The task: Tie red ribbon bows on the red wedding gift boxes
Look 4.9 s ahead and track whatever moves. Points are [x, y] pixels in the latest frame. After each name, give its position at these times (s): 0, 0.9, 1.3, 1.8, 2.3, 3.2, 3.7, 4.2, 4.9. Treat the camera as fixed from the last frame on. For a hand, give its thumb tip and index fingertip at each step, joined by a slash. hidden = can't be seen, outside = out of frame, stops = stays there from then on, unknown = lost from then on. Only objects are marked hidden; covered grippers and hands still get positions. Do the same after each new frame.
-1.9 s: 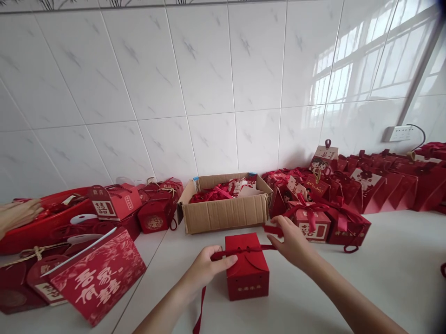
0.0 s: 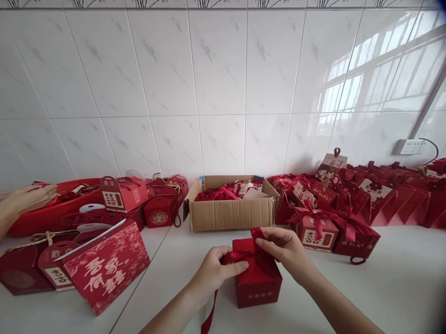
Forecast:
small red cube gift box: [256, 278] [263, 278] [263, 276] [263, 279] [262, 279] [264, 277] [264, 275] [256, 283] [254, 291]
red satin ribbon: [254, 249] [254, 239] [261, 240] [253, 245] [253, 245] [255, 244] [256, 240] [257, 255] [249, 262]
left hand: [249, 261]/[245, 262] [254, 227]/[245, 241] [258, 231]/[256, 221] [255, 245]/[249, 247] [247, 246]/[248, 252] [247, 241]/[250, 245] [256, 245]/[255, 246] [253, 244]/[253, 246] [244, 250]/[251, 244]
right hand: [257, 242]/[255, 236] [259, 242]/[249, 238] [257, 238]/[266, 242] [257, 241]/[256, 241] [262, 247]/[251, 243] [262, 248]/[263, 247] [263, 235]/[265, 240] [271, 227]/[267, 237] [267, 253]/[247, 253]

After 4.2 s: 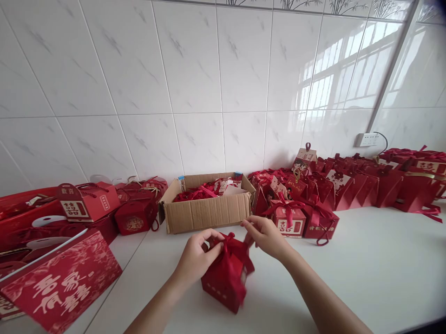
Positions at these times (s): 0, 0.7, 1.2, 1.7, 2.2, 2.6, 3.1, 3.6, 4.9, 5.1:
red satin ribbon: [229, 250] [219, 259] [216, 259] [220, 258] [222, 258] [224, 255] [224, 254] [225, 256] [231, 256] [233, 257]
left hand: [225, 241]/[226, 243] [216, 248]/[223, 241] [210, 244]/[215, 244] [213, 249]/[211, 258] [215, 247]/[213, 256] [224, 243]/[212, 252] [225, 245]/[211, 252] [227, 244]/[212, 256] [232, 251]/[217, 262] [231, 250]/[213, 261]
right hand: [243, 222]/[241, 232] [237, 247]/[217, 251] [237, 250]/[216, 258] [237, 245]/[220, 258] [238, 243]/[224, 254] [235, 243]/[232, 234] [231, 238]/[239, 247] [232, 237]/[241, 247] [239, 227]/[247, 236] [268, 199]/[271, 206]

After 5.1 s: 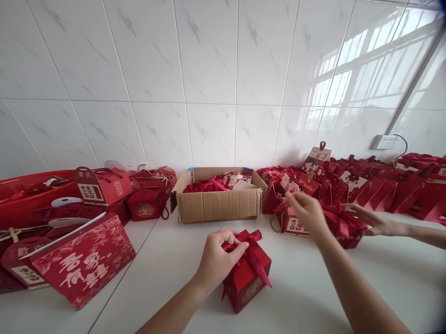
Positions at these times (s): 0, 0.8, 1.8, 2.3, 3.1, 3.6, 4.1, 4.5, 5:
red gift box with cream label and rope handle: [294, 220] [294, 220] [294, 220] [294, 220] [294, 220] [294, 220] [282, 257] [298, 224] [292, 206]
right hand: [283, 195]/[284, 203] [293, 180]/[295, 177] [294, 205]/[290, 189] [282, 220]/[284, 216] [282, 217]/[285, 211] [286, 217]/[283, 203] [295, 269]/[269, 225] [298, 227]/[287, 207] [266, 287]/[249, 228]

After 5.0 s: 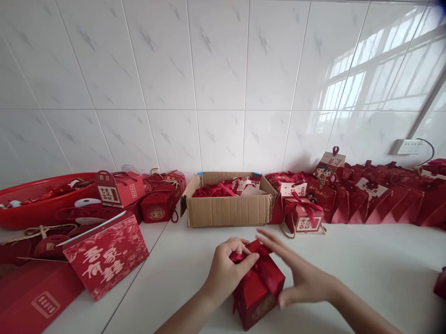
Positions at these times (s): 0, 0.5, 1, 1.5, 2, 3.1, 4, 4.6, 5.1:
small red cube gift box: [258, 290] [260, 295] [260, 294] [258, 292] [265, 292] [342, 220] [357, 228] stops
red satin ribbon: [259, 261] [256, 262] [259, 265] [261, 265] [265, 259] [343, 207] [359, 213] stops
left hand: [256, 256]/[240, 265] [251, 247]/[249, 264] [259, 260]/[254, 260] [260, 263]/[254, 261] [261, 254]/[253, 251] [265, 260]/[260, 256] [265, 263]/[261, 256] [96, 242]/[62, 235] [149, 229]/[109, 215]
right hand: [278, 301]/[260, 236] [270, 250]/[264, 253] [271, 253]/[276, 255] [273, 256]/[284, 250] [270, 329]/[272, 257] [337, 221]/[348, 206] [300, 216]/[308, 205] [299, 217]/[311, 205] [301, 215]/[317, 202]

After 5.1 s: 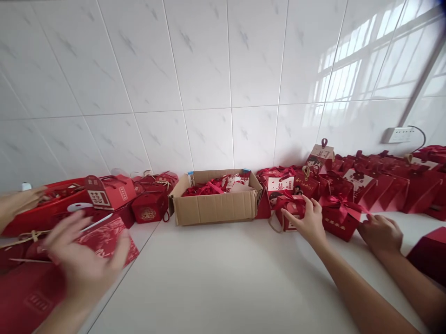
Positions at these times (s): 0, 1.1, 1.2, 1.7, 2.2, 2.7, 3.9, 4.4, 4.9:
red gift box with cream label and rope handle: [291, 212] [286, 227] [285, 229] [297, 210] stops
red floral gift bag with gold characters: [103, 246] [103, 246] [103, 246] [103, 246] [103, 246] [103, 246] hidden hidden [203, 212]
left hand: [128, 231]/[84, 219] [209, 241]/[211, 235] stops
right hand: [284, 209]/[301, 196] [326, 205]/[327, 199] [303, 206]/[304, 201] [280, 215]/[279, 202] [279, 216]/[282, 200] [293, 206]/[292, 193] [245, 270]/[232, 253] [245, 267]/[233, 249] [230, 199]/[228, 178]

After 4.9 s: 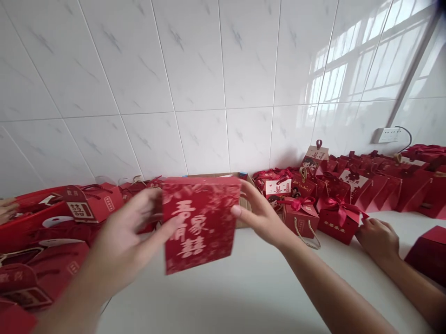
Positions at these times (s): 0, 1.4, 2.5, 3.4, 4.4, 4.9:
red floral gift bag with gold characters: [199, 224] [220, 219] [267, 194] [238, 272] [240, 275] [238, 270]
open cardboard box of ribbons: [242, 197] [242, 197] [242, 197] [212, 201] [216, 204] [216, 203]
left hand: [189, 215]/[184, 192] [205, 197]/[207, 200] [204, 201]/[208, 197] [193, 219]/[194, 213] [188, 191]/[184, 188] [187, 167]/[187, 162]
right hand: [230, 212]/[226, 187] [226, 201]/[231, 192] [284, 166]/[291, 167] [214, 244]/[209, 242] [216, 242]/[211, 232] [215, 237]/[211, 224]

